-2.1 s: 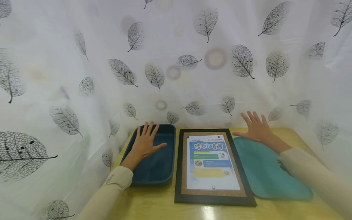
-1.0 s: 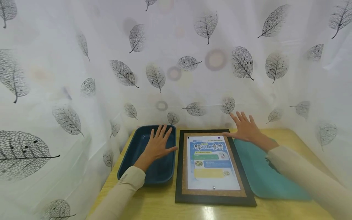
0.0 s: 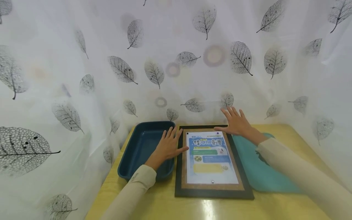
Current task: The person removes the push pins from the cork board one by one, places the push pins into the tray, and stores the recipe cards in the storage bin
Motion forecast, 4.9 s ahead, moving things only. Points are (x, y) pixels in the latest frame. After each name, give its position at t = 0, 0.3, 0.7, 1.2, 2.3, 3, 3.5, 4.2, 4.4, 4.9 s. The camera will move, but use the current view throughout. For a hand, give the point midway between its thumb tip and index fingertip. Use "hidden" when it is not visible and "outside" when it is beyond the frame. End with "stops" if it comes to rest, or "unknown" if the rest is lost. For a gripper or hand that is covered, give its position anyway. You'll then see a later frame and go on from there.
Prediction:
right hand: (219, 119) (216, 119) (213, 120) (210, 122) (206, 124) (205, 127) (203, 127) (200, 128) (200, 128) (199, 131)

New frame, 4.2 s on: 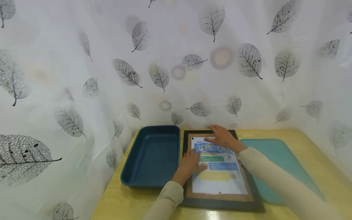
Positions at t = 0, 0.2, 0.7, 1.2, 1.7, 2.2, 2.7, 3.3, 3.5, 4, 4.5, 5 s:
right hand: (206, 133) (206, 133) (204, 136) (201, 138) (197, 140) (195, 140) (193, 139) (192, 139) (192, 139) (192, 139) (193, 140) (197, 137)

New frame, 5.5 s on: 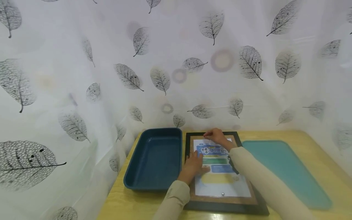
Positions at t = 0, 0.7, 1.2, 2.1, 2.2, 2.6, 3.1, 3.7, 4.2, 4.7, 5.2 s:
black push pin: (204, 136) (215, 134) (223, 135) (235, 137) (237, 137) (241, 140) (244, 143) (243, 144) (243, 143) (243, 144) hidden
right hand: (205, 137) (216, 136) (224, 137) (236, 138) (238, 139) (242, 141) (246, 144) (246, 145) (246, 145) (244, 143) (237, 142)

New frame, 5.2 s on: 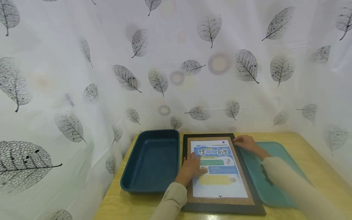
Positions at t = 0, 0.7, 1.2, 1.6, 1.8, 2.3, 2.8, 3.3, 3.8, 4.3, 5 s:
right hand: (234, 143) (226, 143) (224, 143) (223, 143) (223, 143) (223, 143) (223, 144) (224, 144) (224, 145) (224, 145) (229, 144)

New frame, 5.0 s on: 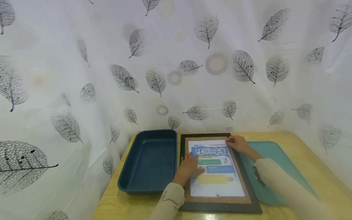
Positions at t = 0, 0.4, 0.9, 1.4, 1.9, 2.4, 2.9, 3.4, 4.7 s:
purple push pin: (226, 141) (229, 142) (234, 143) (238, 145) (239, 147) (239, 149) (239, 149) (240, 149) hidden
right hand: (226, 143) (230, 143) (234, 145) (239, 148) (239, 150) (239, 150) (240, 149) (240, 150) (230, 155)

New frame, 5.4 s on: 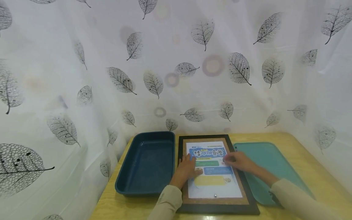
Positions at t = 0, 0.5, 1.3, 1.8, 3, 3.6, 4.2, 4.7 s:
right hand: (224, 163) (221, 167) (214, 177) (212, 183) (214, 192) (213, 192) (213, 196) (214, 198)

